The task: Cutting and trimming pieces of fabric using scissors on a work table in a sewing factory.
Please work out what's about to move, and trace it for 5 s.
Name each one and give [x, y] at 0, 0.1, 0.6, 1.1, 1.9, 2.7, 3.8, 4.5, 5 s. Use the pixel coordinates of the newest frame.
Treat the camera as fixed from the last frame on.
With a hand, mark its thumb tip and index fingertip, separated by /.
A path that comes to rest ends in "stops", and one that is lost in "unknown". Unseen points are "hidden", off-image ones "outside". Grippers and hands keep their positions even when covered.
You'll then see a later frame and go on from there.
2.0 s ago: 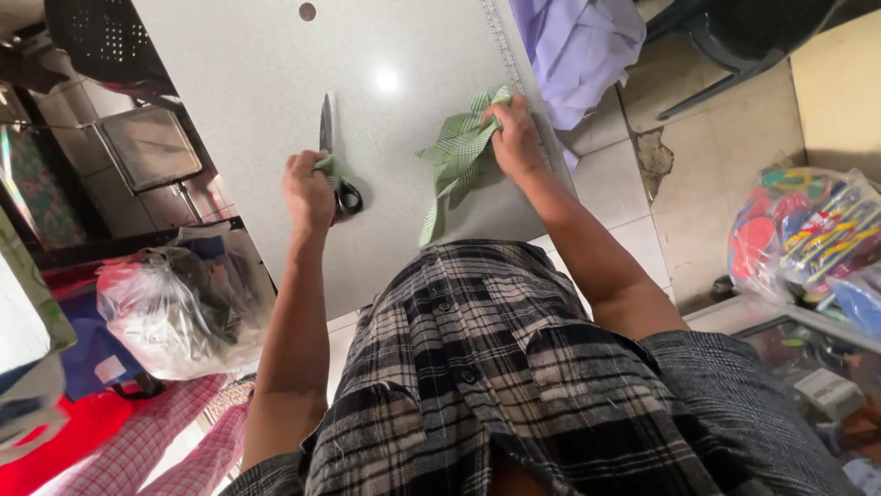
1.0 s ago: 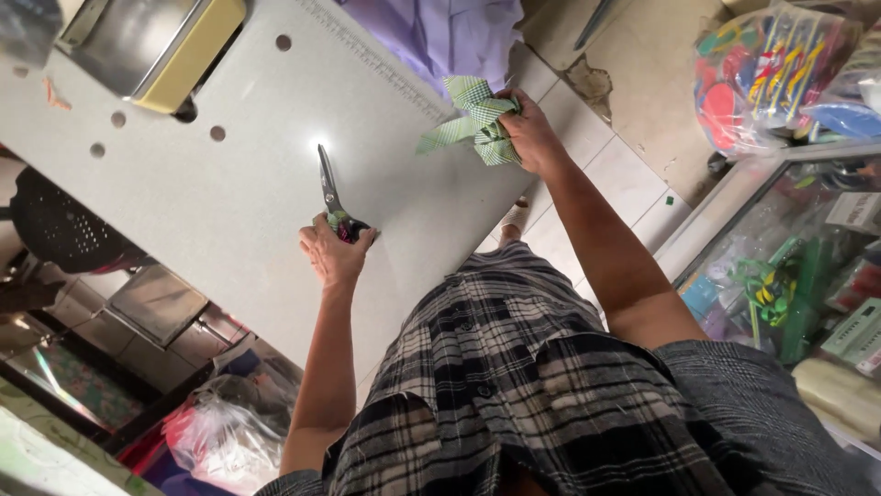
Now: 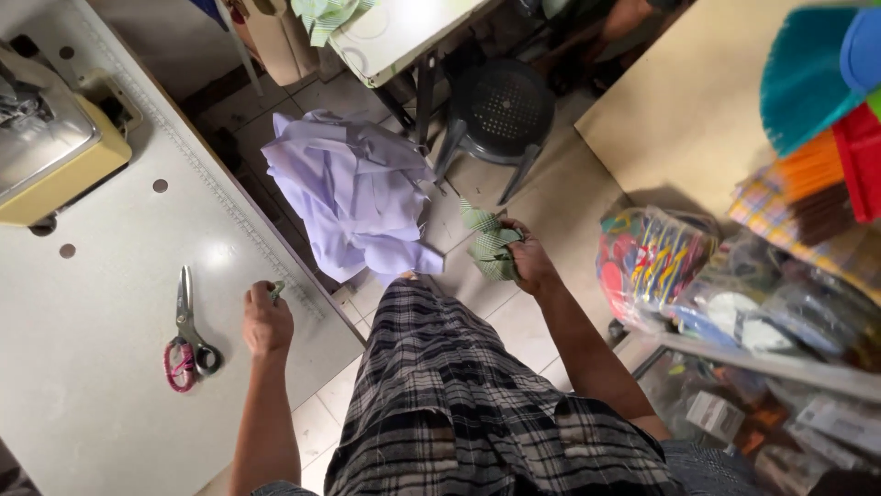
scissors with pink and black handles: [186, 335] [186, 335] [186, 335] [186, 335] [186, 335] [186, 335] [194, 334] [340, 72] outside
bunch of green checked fabric strips: [490, 242] [480, 229] [430, 127] outside outside hidden hidden hidden hidden
small green checked fabric scrap: [275, 289] [272, 290] [272, 279] [271, 280] [268, 278] [255, 210] [403, 136] [505, 147] [540, 180]
left hand: [278, 302]/[271, 288] [274, 300]/[267, 289] [275, 277]/[263, 282] [277, 273]/[267, 285] [272, 273]/[265, 284] [219, 205]/[236, 199] [191, 329]/[188, 343] [348, 56]/[341, 55] outside
right hand: [497, 250]/[497, 218] [494, 230]/[488, 204] [435, 115]/[429, 108] outside outside [304, 134]/[276, 116] [400, 145]/[400, 143] [500, 148]/[503, 144] [535, 169]/[542, 178]

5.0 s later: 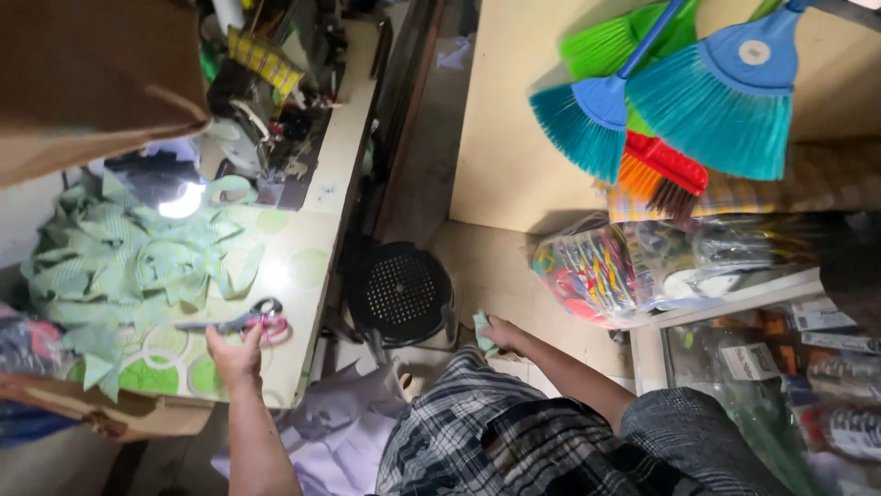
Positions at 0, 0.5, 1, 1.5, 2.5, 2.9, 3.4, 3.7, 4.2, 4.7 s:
small green checked fabric scrap: [483, 331] [382, 373] [352, 440] [356, 429] [352, 417] [379, 430] [283, 450] [248, 450] outside [168, 476]
left hand: [265, 323]/[212, 322] [370, 430]/[354, 419] [359, 454]/[354, 442] [360, 446]/[353, 435] [354, 429]/[347, 422] outside outside outside outside outside
right hand: [473, 330]/[482, 324] [380, 373]/[370, 375] [347, 444]/[344, 438] [362, 428]/[349, 420] [338, 424]/[319, 422] [357, 430]/[359, 434] [284, 462]/[279, 470] [245, 462]/[241, 467] outside outside

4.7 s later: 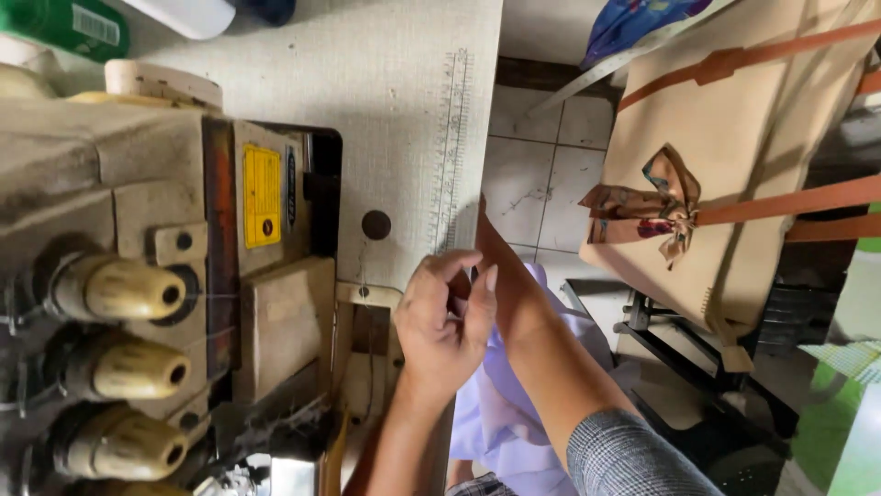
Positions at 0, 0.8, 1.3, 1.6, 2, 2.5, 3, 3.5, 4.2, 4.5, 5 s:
small green checked fabric scrap: [528, 266] [580, 258] hidden hidden hidden hidden hidden hidden outside outside hidden
black plastic bin: hidden [531, 197] [512, 191] [482, 163] [486, 125] hidden hidden hidden [429, 217] [429, 217] hidden
left hand: [488, 271]/[478, 257] [491, 283]/[476, 269] [491, 283]/[477, 269] [491, 283]/[479, 268] [495, 286]/[484, 270] [497, 282]/[486, 267] [502, 276]/[491, 260] [502, 280]/[497, 267] [473, 291]/[458, 287] [545, 463]/[550, 457] outside
right hand: [449, 192]/[452, 175] [556, 258]/[574, 228] [538, 246]/[546, 231] [485, 204]/[490, 193] [463, 165]/[471, 160] [458, 164]/[465, 169] [439, 171]/[446, 166] [465, 197]/[468, 181] outside outside outside

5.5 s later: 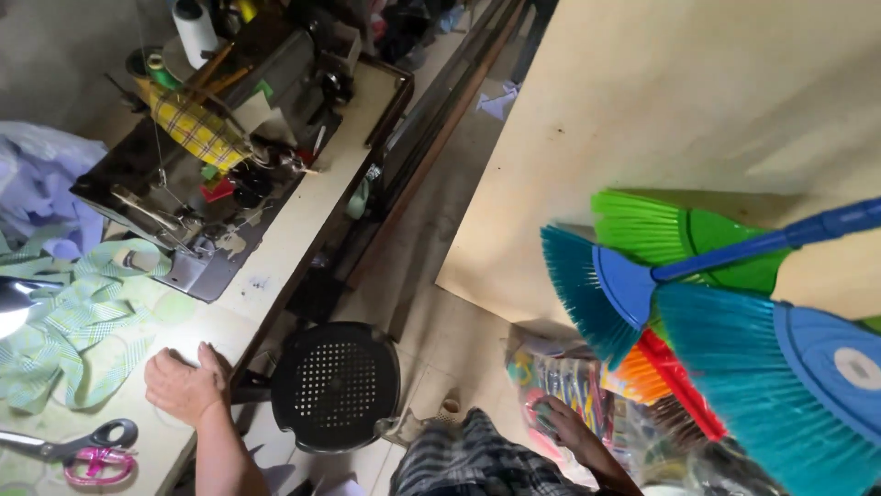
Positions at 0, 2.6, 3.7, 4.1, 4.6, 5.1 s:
small green checked fabric scrap: hidden hidden [586, 124] [726, 15] outside outside
left hand: [199, 344]/[173, 356] [378, 86]/[383, 95] [501, 4]/[498, 7] [547, 3]/[540, 10] outside outside
right hand: [551, 414]/[534, 409] [542, 212]/[539, 213] [584, 120]/[580, 122] [722, 12]/[721, 15] outside outside

